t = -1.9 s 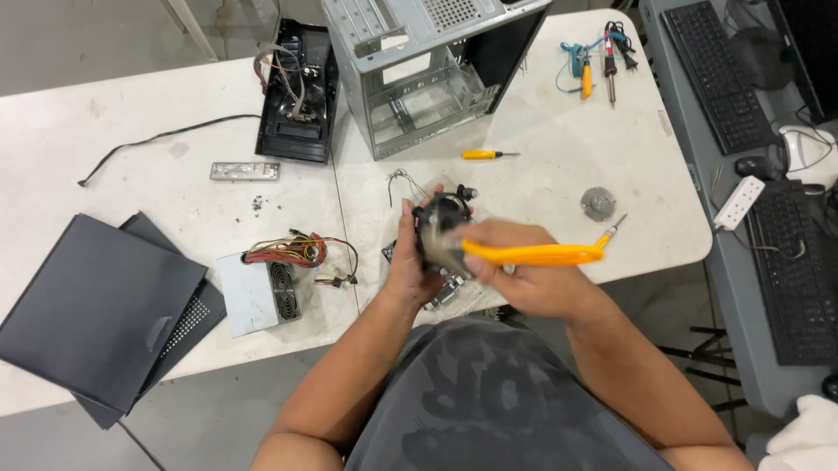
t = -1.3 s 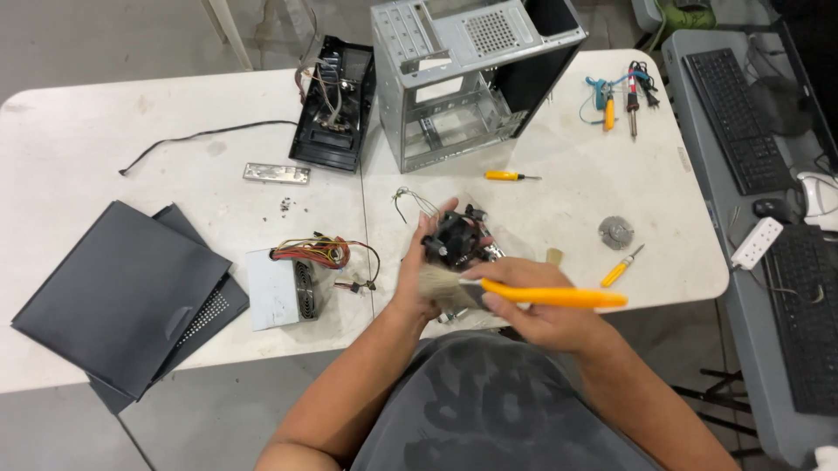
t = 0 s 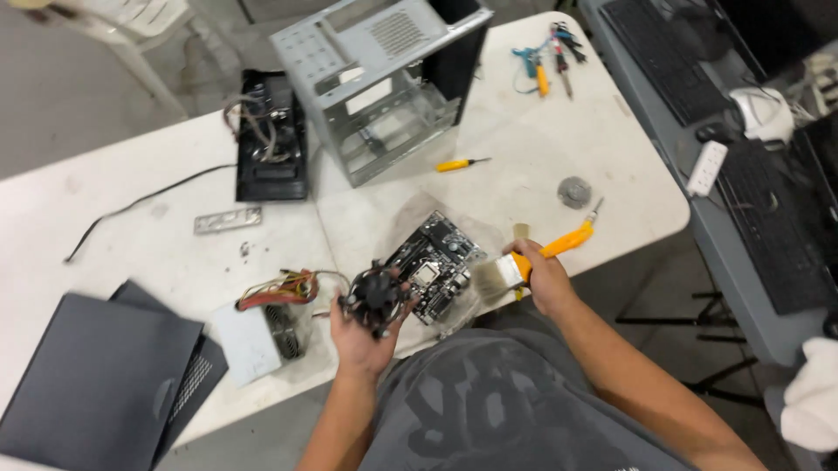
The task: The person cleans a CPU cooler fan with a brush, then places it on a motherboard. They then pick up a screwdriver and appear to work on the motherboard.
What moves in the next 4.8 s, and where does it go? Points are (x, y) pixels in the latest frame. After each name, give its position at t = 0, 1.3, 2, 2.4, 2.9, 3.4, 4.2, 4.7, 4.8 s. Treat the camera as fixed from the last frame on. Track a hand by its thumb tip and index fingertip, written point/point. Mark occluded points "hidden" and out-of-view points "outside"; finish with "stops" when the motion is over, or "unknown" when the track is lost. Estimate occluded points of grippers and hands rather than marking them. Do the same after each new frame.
black CPU cooler fan: (376, 297) (459, 253) (484, 241) (465, 249) (447, 250) (391, 252) (440, 271) (450, 262) (455, 257)
wide paintbrush with orange handle: (526, 263) (608, 220) stops
round aluminium heatsink: (574, 192) (600, 175) (703, 95) (600, 135) (514, 187) (608, 157) (469, 247) (471, 248) (478, 243)
left hand: (336, 289)/(376, 270) (433, 254)/(451, 234) (461, 234)/(481, 219) (439, 242)/(456, 224) (408, 240)/(451, 225) (367, 245)/(386, 229) (419, 260)/(447, 250) (433, 257)/(455, 243) (446, 256)/(459, 229)
right hand: (522, 243)/(511, 245) (563, 210)/(586, 176) (647, 128)/(585, 154) (584, 160)/(527, 175) (484, 258)/(477, 180) (602, 172)/(607, 159) (464, 297)/(470, 226) (470, 292)/(479, 235) (469, 292)/(483, 229)

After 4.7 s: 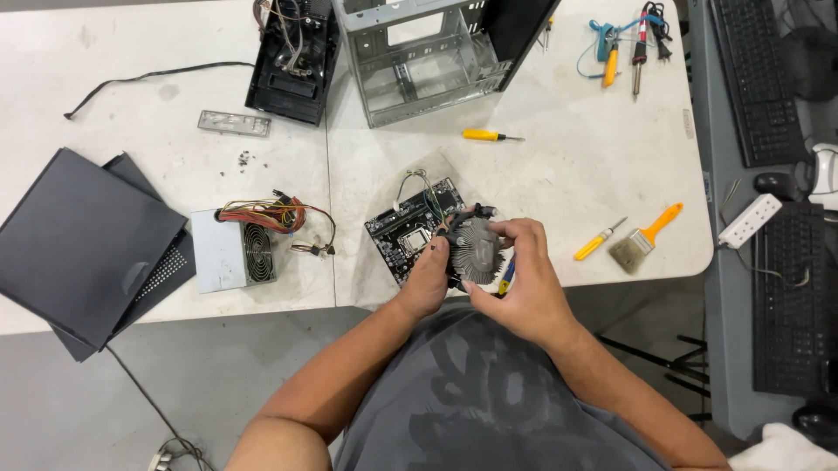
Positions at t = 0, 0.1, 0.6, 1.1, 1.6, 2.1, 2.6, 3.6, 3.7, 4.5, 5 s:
black CPU cooler fan: (457, 242) (462, 241) (467, 229) (475, 219) (482, 217) (480, 221) (473, 224) (473, 224) (473, 223) (468, 230) (464, 232)
round aluminium heatsink: (475, 250) (481, 249) (494, 236) (501, 226) (511, 220) (506, 221) (497, 224) (495, 223) (495, 222) (487, 231) (485, 232)
left hand: (441, 233)/(469, 223) (452, 238)/(476, 211) (443, 210)/(489, 217) (462, 202)/(494, 201) (467, 201)/(505, 204) (482, 188)/(508, 200) (466, 184)/(511, 205) (459, 188)/(495, 207) (456, 188)/(494, 209) (449, 194)/(490, 209) (447, 198)/(487, 209)
right hand: (465, 284)/(495, 226) (464, 283)/(502, 221) (472, 263)/(507, 208) (488, 260)/(507, 189) (497, 254)/(515, 186) (494, 251)/(514, 189) (492, 263)/(507, 189) (493, 261)/(509, 189) (494, 261)/(510, 189) (486, 267)/(499, 198) (490, 264)/(496, 197)

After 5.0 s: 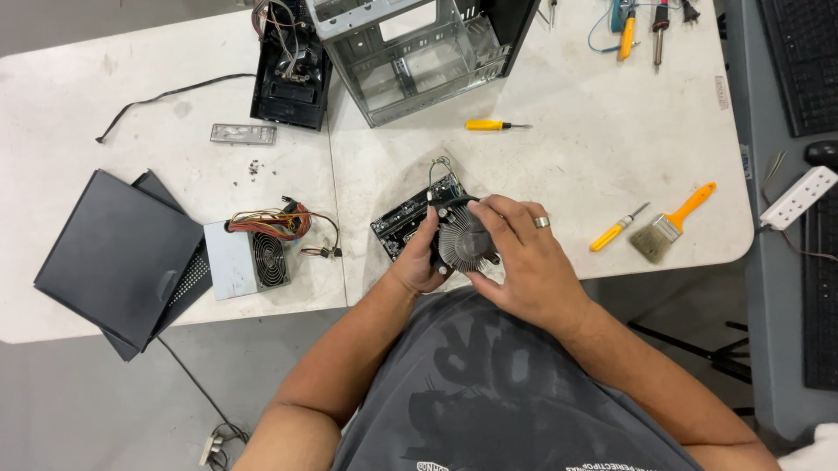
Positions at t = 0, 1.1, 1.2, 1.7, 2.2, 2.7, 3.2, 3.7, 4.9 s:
black CPU cooler fan: (453, 235) (467, 235) (467, 234) (461, 235) (462, 227) (469, 227) stops
left hand: (433, 202)/(476, 211) (440, 188)/(483, 212) (454, 200)/(480, 209) (481, 233)/(474, 209) (469, 224)/(466, 207) (446, 200)/(472, 204) (438, 203)/(473, 196) (430, 204)/(467, 183) (440, 196)/(469, 191)
right hand: (474, 271)/(471, 205) (470, 270)/(479, 196) (469, 270)/(477, 197) (469, 275)/(472, 207) (490, 233)/(501, 218) (499, 222)/(500, 204) (493, 227)/(497, 213) (480, 232)/(485, 222) (489, 227)/(487, 214)

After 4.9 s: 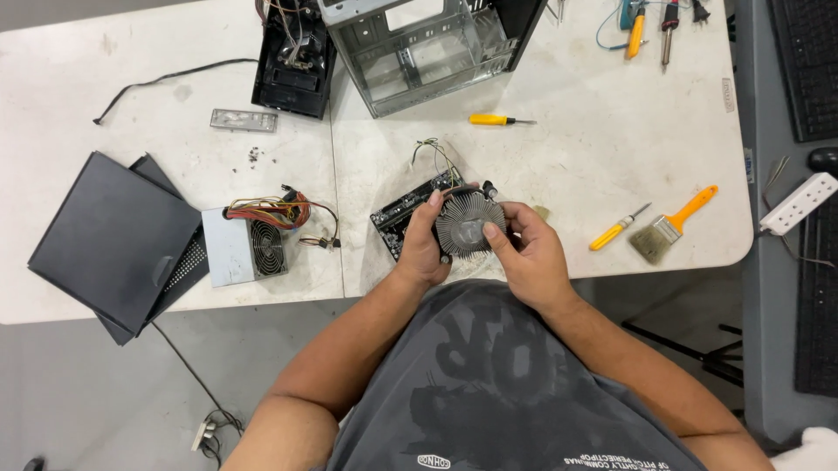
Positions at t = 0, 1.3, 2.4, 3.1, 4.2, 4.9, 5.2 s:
black CPU cooler fan: (469, 222) (469, 221) (474, 208) (474, 210) (481, 277) (477, 287) (476, 290)
round aluminium heatsink: (470, 225) (470, 221) (476, 211) (475, 212) (487, 279) (481, 288) (480, 290)
left hand: (440, 189)/(470, 185) (445, 187)/(473, 194) (489, 229)/(444, 168) (476, 220)/(450, 179) (457, 259)/(461, 242) (448, 275)/(454, 249) (446, 280)/(451, 260)
right hand: (489, 222)/(488, 209) (488, 217)/(489, 215) (509, 218)/(499, 203) (510, 220)/(495, 210) (503, 253)/(489, 234) (466, 323)/(466, 251) (470, 327)/(465, 256)

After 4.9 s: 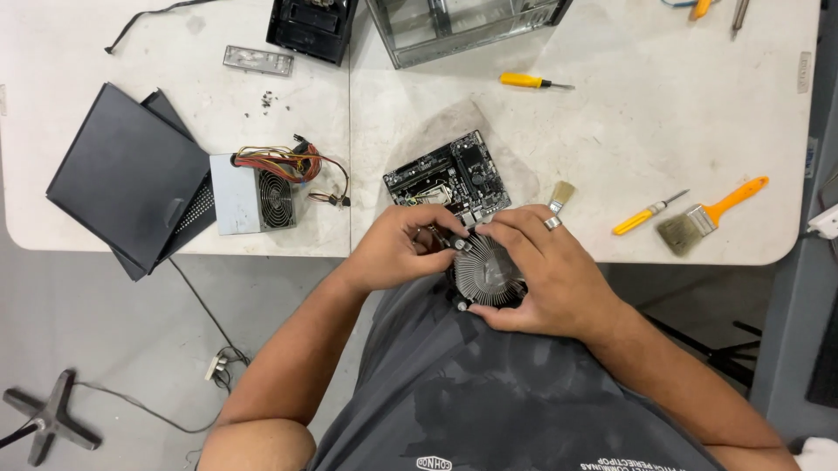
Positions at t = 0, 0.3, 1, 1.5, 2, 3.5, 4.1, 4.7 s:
black CPU cooler fan: (486, 268) (485, 271) (484, 269) (481, 267) (477, 266) (524, 258) (508, 260) (506, 262)
round aluminium heatsink: (490, 270) (488, 272) (489, 271) (485, 268) (480, 269) (524, 261) (507, 261) (505, 265)
left hand: (456, 251)/(466, 225) (454, 256)/(461, 236) (452, 252)/(462, 231) (452, 252)/(460, 230) (477, 270)/(467, 218) (457, 243)/(461, 234) (498, 233)/(495, 216) (490, 241)/(503, 219)
right hand: (469, 305)/(478, 229) (473, 310)/(477, 234) (474, 307)/(475, 232) (474, 303)/(472, 232) (468, 302)/(464, 217) (555, 233)/(533, 230) (529, 216)/(505, 216) (525, 214)/(506, 217)

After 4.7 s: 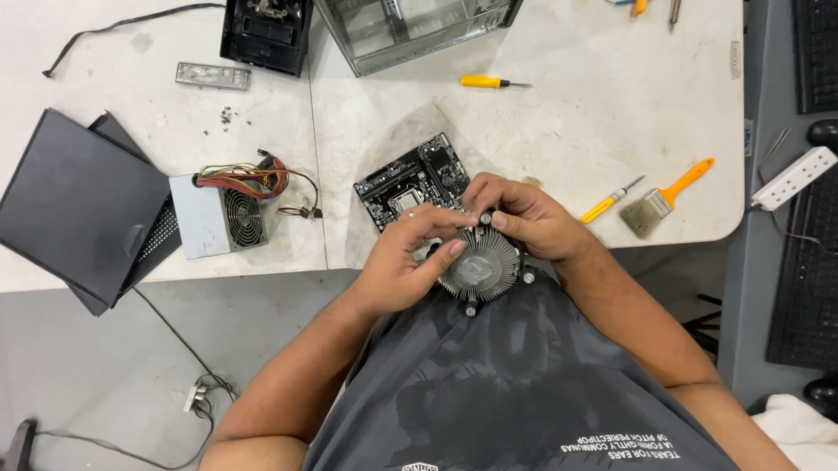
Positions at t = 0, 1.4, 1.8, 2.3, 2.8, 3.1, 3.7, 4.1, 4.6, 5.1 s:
left hand: (462, 243)/(473, 220) (480, 250)/(488, 236) (469, 239)/(480, 230) (467, 237)/(480, 228) (459, 229)/(469, 219) (471, 241)/(467, 203) (479, 259)/(482, 232) (479, 259)/(479, 227) (476, 256)/(480, 226) (476, 271)/(457, 216)
right hand: (493, 213)/(476, 218) (510, 227)/(493, 231) (506, 225)/(489, 229) (502, 219)/(484, 223) (532, 276)/(523, 251) (514, 268)/(513, 231) (500, 251)/(503, 246) (504, 255)/(516, 239) (505, 249)/(513, 238) (523, 235)/(522, 221)

